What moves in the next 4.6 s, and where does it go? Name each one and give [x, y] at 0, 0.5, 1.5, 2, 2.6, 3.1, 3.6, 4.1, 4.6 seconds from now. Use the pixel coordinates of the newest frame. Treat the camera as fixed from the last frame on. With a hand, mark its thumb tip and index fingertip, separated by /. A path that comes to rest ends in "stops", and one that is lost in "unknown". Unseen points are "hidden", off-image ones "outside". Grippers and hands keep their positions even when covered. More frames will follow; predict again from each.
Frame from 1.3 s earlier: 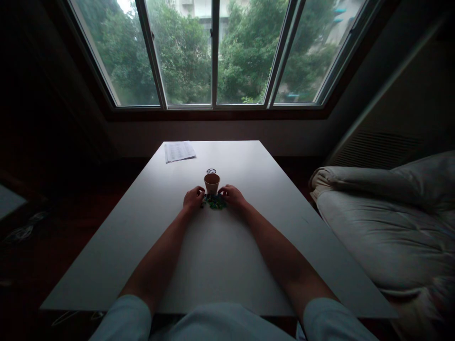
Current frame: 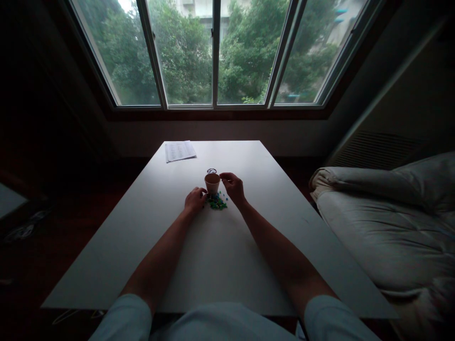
right hand: [224, 179]/[220, 176] [227, 181]/[223, 179] [222, 194]/[221, 193] [224, 187]/[223, 187] [220, 178]/[219, 178] [221, 177]/[220, 177] [226, 180]/[225, 180] [229, 199]/[227, 199] [228, 197]/[226, 198]

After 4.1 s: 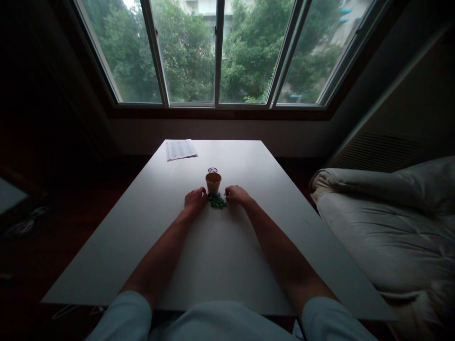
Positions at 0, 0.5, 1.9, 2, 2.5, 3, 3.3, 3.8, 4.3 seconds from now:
left hand: [206, 195]/[206, 194] [205, 193]/[205, 193] [203, 203]/[205, 201] [203, 202]/[205, 201] [203, 192]/[207, 193] [198, 187]/[201, 187] [203, 192]/[206, 192] [207, 196]/[209, 197] [208, 196]/[210, 196]
right hand: [229, 199]/[227, 198] [229, 197]/[226, 197] [228, 184]/[226, 183] [226, 189]/[225, 188] [226, 194]/[226, 193] [226, 192]/[226, 191] [227, 182]/[226, 181] [224, 178]/[223, 176] [226, 178]/[223, 175]

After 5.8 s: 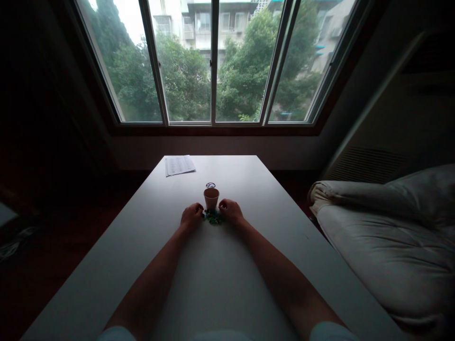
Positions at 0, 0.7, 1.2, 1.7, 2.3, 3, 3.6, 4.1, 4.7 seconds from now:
left hand: [201, 210]/[204, 210] [201, 210]/[204, 210] [203, 211]/[205, 211] [203, 211]/[205, 211] [203, 211]/[205, 211] [202, 211]/[205, 211] [202, 212]/[205, 211] [202, 212]/[205, 211] [210, 216]/[211, 215]
right hand: [222, 208]/[220, 207] [222, 196]/[222, 194] [214, 194]/[214, 192] [217, 191]/[215, 189] [218, 213]/[219, 212] [219, 217]/[218, 214] [213, 203]/[214, 201] [215, 198]/[217, 196] [218, 192]/[217, 191]

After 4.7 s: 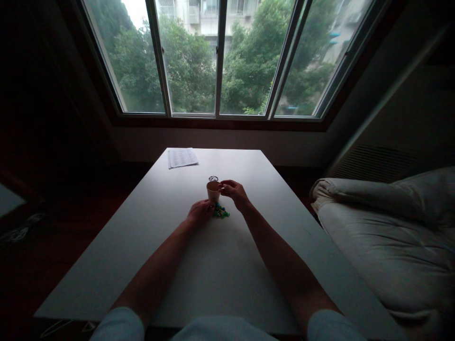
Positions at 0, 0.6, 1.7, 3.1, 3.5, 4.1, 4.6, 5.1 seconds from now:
left hand: [214, 209]/[215, 208] [218, 214]/[220, 211] [216, 212]/[218, 211] [215, 205]/[217, 207] [214, 202]/[218, 202] [210, 190]/[212, 190] [210, 183]/[213, 182] [205, 184]/[209, 183]
right hand: [223, 185]/[222, 184] [225, 184]/[224, 186] [226, 186]/[225, 188] [232, 191]/[232, 192] [231, 191]/[231, 193] [231, 193]/[230, 194] [227, 197]/[225, 197] [224, 201]/[222, 202]

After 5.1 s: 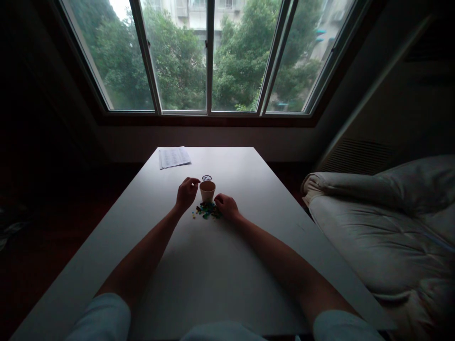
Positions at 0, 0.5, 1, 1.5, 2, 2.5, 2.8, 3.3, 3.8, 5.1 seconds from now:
left hand: [197, 185]/[201, 184] [194, 219]/[196, 210] [193, 212]/[195, 213] [197, 212]/[199, 211] [208, 220]/[203, 199] [214, 219]/[205, 201] [213, 216]/[206, 201] [207, 214]/[205, 199] [210, 218]/[208, 200] [198, 212]/[201, 204]
right hand: [217, 200]/[216, 202] [223, 209]/[221, 210] [223, 215]/[220, 212] [218, 209]/[216, 209] [228, 214]/[228, 202] [217, 209]/[219, 199] [217, 211]/[215, 201] [215, 220]/[216, 202] [214, 217]/[215, 200] [222, 207]/[220, 205]

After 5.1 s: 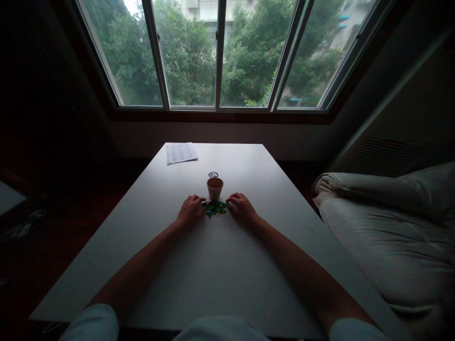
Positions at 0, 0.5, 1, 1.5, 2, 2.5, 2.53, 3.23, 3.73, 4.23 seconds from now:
left hand: [204, 209]/[207, 200] [203, 208]/[205, 204] [203, 207]/[204, 207] [202, 206]/[204, 207] [202, 198]/[202, 197] [209, 184]/[210, 182] [209, 184]/[210, 182] [199, 194]/[202, 193] [202, 205]/[204, 202] [199, 207]/[202, 206]
right hand: [228, 204]/[226, 203] [226, 205]/[225, 204] [223, 196]/[221, 193] [225, 184]/[224, 180] [221, 190]/[221, 185] [216, 194]/[220, 182] [216, 194]/[219, 182] [213, 196]/[216, 183] stops

